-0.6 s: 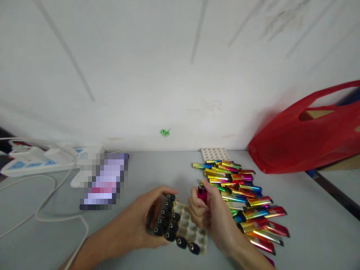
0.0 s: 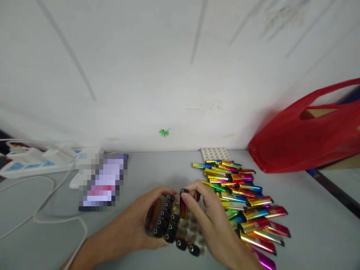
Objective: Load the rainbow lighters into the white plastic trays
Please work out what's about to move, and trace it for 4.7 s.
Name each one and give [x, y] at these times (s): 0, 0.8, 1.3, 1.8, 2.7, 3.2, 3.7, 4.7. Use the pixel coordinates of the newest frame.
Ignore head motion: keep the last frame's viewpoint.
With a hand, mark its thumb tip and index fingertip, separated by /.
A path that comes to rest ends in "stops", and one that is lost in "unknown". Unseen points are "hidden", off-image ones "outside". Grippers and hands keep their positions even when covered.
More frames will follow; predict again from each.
magenta and gold lighter: [184, 203] [179, 213] [177, 210] stops
magenta and gold lighter: hidden hidden hidden [240, 177] [219, 185] [209, 200] [205, 201] [201, 208]
right hand: [183, 195]/[183, 206] [181, 216]/[178, 220] [191, 197]/[185, 194] [248, 178]/[243, 174] [216, 173]/[211, 182] [207, 183]/[212, 214] [206, 185]/[207, 216] [201, 188]/[202, 225]

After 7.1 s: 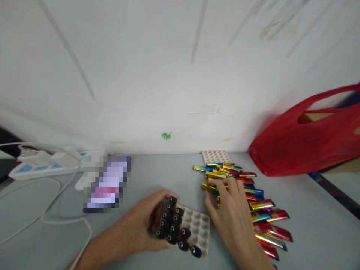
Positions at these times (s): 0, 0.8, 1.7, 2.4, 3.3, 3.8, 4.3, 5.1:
green and gold lighter: [211, 188] [206, 193] [207, 200] [214, 196] [212, 203] [212, 207] [207, 206] [192, 218]
right hand: [210, 191]/[207, 186] [208, 198]/[202, 193] [194, 204]/[194, 198] [210, 188]/[208, 205] [207, 186]/[209, 210] [208, 191]/[218, 222] [206, 189]/[202, 213] [189, 221]/[186, 224]

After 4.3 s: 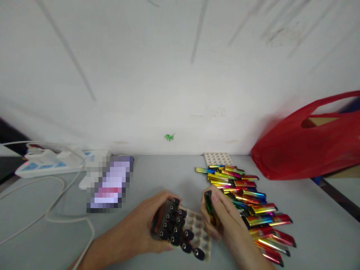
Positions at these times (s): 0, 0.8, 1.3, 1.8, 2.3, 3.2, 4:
green and gold lighter: [211, 208] [195, 220] [190, 226] stops
red and gold lighter: [278, 220] [278, 220] [278, 220] [278, 220] [273, 220] [311, 214] [212, 191]
right hand: [210, 191]/[205, 215] [192, 222]/[189, 226] [193, 224]/[189, 229] [202, 207]/[199, 220] [252, 206]/[250, 203] [318, 213]/[316, 208] [214, 178]/[205, 200]

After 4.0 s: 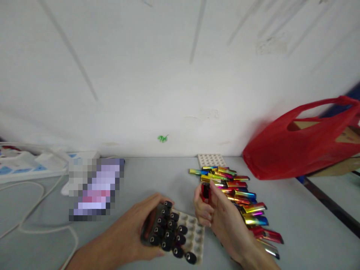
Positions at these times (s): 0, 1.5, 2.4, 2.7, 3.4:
white plastic tray: [179, 233] [180, 234] [179, 234] [179, 234] [174, 223]
magenta and gold lighter: [174, 218] [175, 218] [174, 217] [174, 217] [168, 209]
magenta and gold lighter: [180, 239] [181, 240] [180, 239] [180, 240] [177, 224]
green and gold lighter: [182, 229] [183, 230] [181, 229] [181, 230] [178, 215]
red and gold lighter: [205, 194] [212, 202] [194, 224] [195, 213] [198, 223]
left hand: [163, 254]/[172, 214] [164, 255]/[173, 213] [165, 254]/[172, 215] [165, 255]/[173, 213] [158, 244]/[171, 204]
right hand: [208, 180]/[199, 203] [209, 186]/[212, 215] [186, 213]/[186, 221] [192, 201]/[191, 206] [188, 214]/[189, 225]

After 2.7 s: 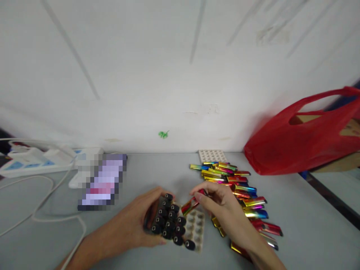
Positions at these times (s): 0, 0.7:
white plastic tray: [179, 225] [174, 214]
magenta and gold lighter: [174, 209] [169, 202]
magenta and gold lighter: [180, 230] [177, 216]
green and gold lighter: [181, 221] [178, 208]
red and gold lighter: [192, 203] [196, 214]
left hand: [166, 244]/[174, 206] [159, 234]/[171, 197]
right hand: [191, 193]/[190, 198] [187, 206]/[189, 217]

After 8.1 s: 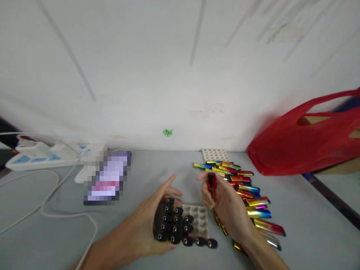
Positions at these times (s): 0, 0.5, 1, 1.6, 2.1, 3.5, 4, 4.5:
magenta and gold lighter: [178, 211] [177, 214] [177, 212] [177, 213] [177, 213] [178, 212] [179, 207] [180, 202]
magenta and gold lighter: [188, 228] [186, 231] [187, 231] [188, 232] [186, 233] [187, 232] [183, 227] [179, 222]
green and gold lighter: [188, 219] [187, 222] [188, 221] [188, 222] [187, 224] [188, 223] [185, 219] [182, 215]
red and gold lighter: [211, 242] [211, 248] [211, 246] [211, 247] [211, 246] [211, 246] [201, 248] [191, 251]
red and gold lighter: [212, 186] [210, 192] [215, 193] [200, 206] [198, 226] [199, 232] [193, 232] [186, 232]
right hand: [213, 173]/[202, 185] [213, 176]/[206, 201] [215, 179]/[218, 207] [199, 192]/[193, 211] [193, 216]/[198, 225] unknown

